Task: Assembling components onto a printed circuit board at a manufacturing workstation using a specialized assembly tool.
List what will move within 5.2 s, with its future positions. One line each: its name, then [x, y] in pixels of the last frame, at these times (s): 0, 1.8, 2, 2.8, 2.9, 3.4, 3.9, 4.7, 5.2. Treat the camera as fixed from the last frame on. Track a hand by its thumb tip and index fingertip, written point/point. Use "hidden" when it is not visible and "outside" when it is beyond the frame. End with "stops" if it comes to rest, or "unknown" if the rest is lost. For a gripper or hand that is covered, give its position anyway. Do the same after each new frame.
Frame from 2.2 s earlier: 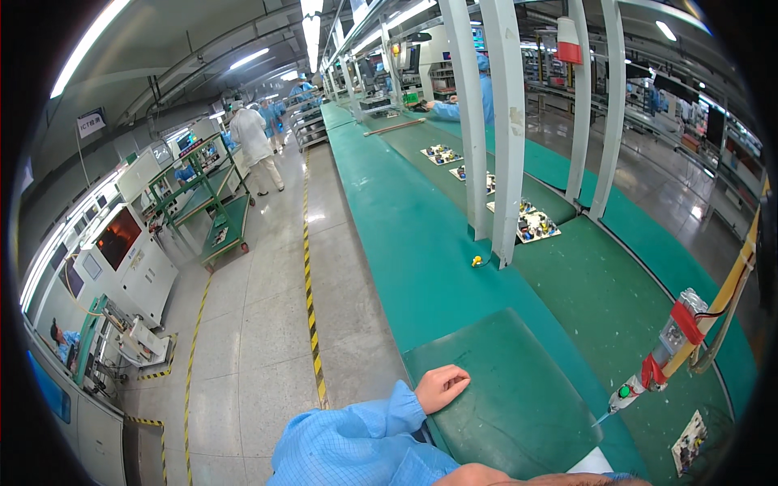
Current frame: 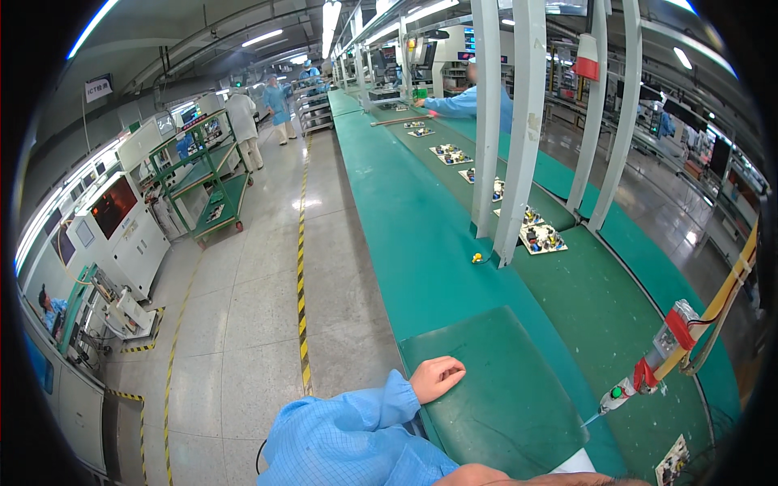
cream printed circuit board: [542, 238] [542, 238] [542, 238] [542, 238] [542, 238] [542, 238] [564, 230] [564, 266] [571, 280]
left hand: [461, 373]/[461, 369] [460, 371]/[460, 368] [461, 371]/[462, 367] [457, 364]/[459, 364] [451, 345]/[455, 349] [538, 284]/[539, 269] [554, 290]/[555, 278] [552, 282]/[537, 259] [554, 274]/[546, 270]

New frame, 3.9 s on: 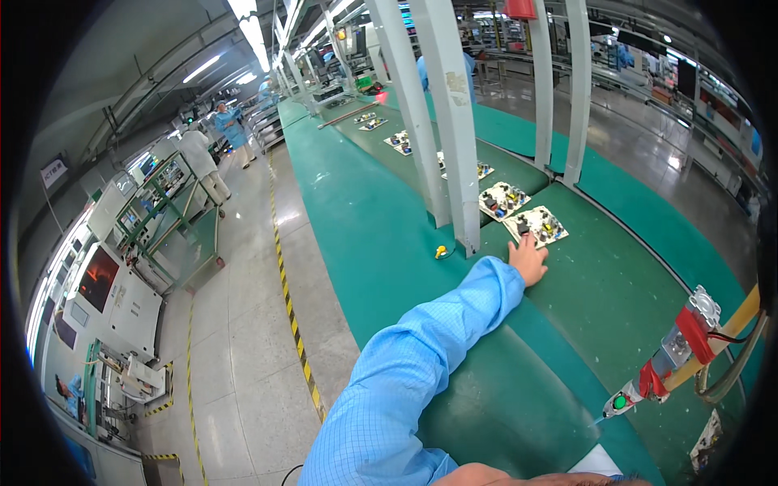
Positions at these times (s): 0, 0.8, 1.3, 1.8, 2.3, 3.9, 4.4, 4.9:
cream printed circuit board: [536, 226] [546, 266] [557, 277] [581, 283] [580, 295] [483, 485] [488, 473] [463, 452]
left hand: [544, 271]/[542, 256] [540, 262]/[518, 237] [541, 251]/[531, 247] [554, 248]/[541, 246] [570, 262]/[569, 238] [463, 395]/[461, 357] [463, 394]/[464, 360] [461, 388]/[466, 360]

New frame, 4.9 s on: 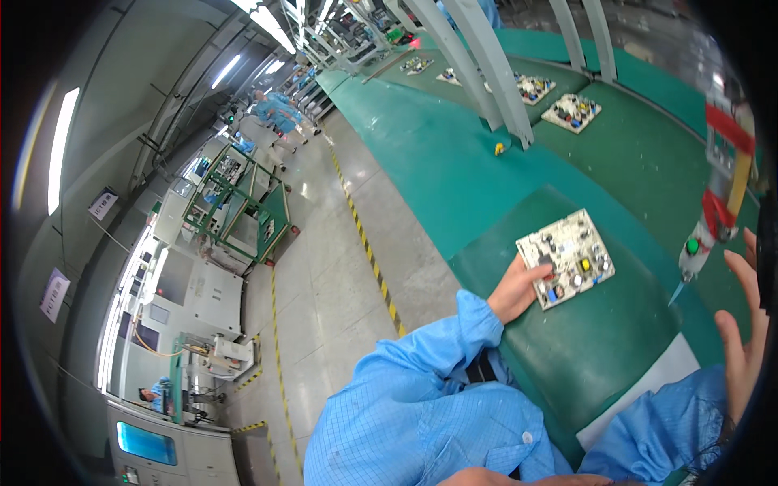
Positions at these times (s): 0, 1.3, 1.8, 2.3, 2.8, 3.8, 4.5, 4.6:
cream printed circuit board: [565, 258] [579, 321] [569, 317] [568, 310] [572, 301] [568, 289] [560, 260] [559, 259]
red-taped glue dispenser with green button: [717, 200] [660, 194] [642, 191] [635, 186] [629, 174] [604, 167] stops
left hand: [552, 267]/[553, 242] [572, 296]/[592, 286] [567, 287]/[586, 288] [563, 290]/[587, 273] [563, 283]/[585, 268] [562, 257]/[581, 256] [548, 251]/[569, 229] [547, 250]/[569, 228]
right hand: [722, 310]/[734, 253] [612, 259]/[613, 212] [584, 258]/[587, 212] [579, 255]/[580, 205] [572, 244]/[583, 189] [549, 241]/[556, 187] stops

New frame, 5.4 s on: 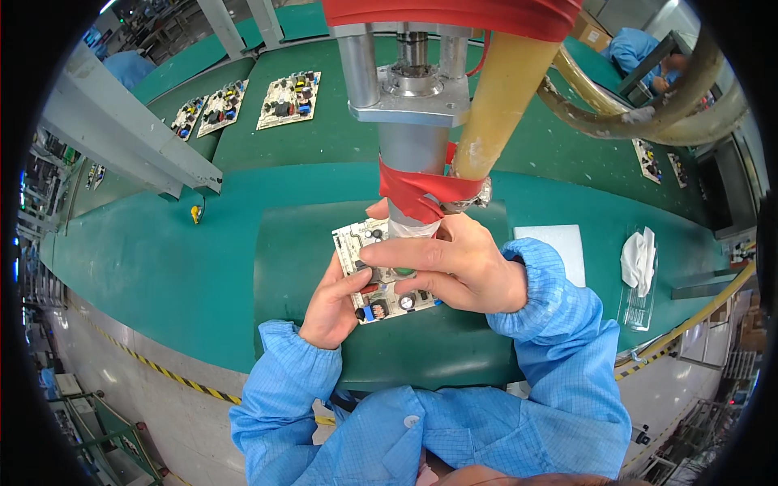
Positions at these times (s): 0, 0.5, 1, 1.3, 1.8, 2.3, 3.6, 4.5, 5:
cream printed circuit board: [388, 269] [360, 270] [352, 275] [337, 277] [333, 291] [326, 296] [324, 315] [303, 316] [357, 106]
red-taped glue dispenser with green button: [413, 170] [397, 168] [389, 173] [386, 165] [365, 176] [347, 177] [329, 165] [318, 156] [362, 102]
left hand: [367, 271]/[366, 234] [341, 275]/[339, 238] [329, 281]/[333, 245] [320, 291]/[314, 252] [302, 303]/[303, 266] [290, 298]/[296, 269] [309, 327]/[303, 280] [282, 320]/[279, 280] [357, 123]/[368, 110]
right hand: [396, 290]/[364, 249] [387, 292]/[352, 242] [378, 298]/[337, 251] [374, 292]/[333, 240] [364, 301]/[319, 263] [352, 304]/[303, 264] [334, 297]/[284, 247] [326, 291]/[283, 217] [333, 213]/[310, 161]

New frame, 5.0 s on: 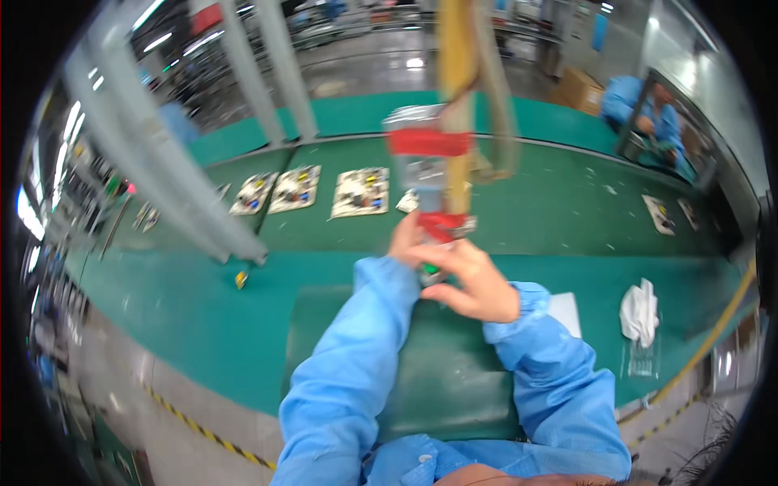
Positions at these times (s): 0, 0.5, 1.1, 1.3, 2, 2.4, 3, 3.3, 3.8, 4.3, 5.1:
cream printed circuit board: [411, 200] [456, 177] stops
cream printed circuit board: [361, 192] [361, 192] [368, 176] [356, 173] [408, 383] [422, 400] [416, 394] [415, 394] [413, 381] [413, 383] [388, 376]
red-taped glue dispenser with green button: [435, 209] [354, 157] [353, 135] [364, 142] [377, 240] [386, 277] [388, 280] [386, 283] [385, 288] [384, 295] [386, 288]
left hand: [413, 216]/[419, 203] [410, 186]/[423, 189] [353, 165]/[364, 171] [326, 170]/[338, 176] [380, 381]/[385, 358] [401, 399]/[406, 367] [399, 398]/[399, 361] [401, 400]/[401, 362] [384, 374]/[394, 355] [388, 372]/[401, 353] [385, 388]/[373, 348]
right hand: [412, 298]/[396, 257] [386, 311]/[370, 275] [376, 298]/[350, 264] [382, 299]/[358, 267] [392, 333]/[357, 304] [393, 374]/[354, 349] [392, 373]/[356, 353] [388, 376]/[353, 355] [386, 385]/[352, 356] [387, 391]/[351, 362] [388, 385]/[355, 359]

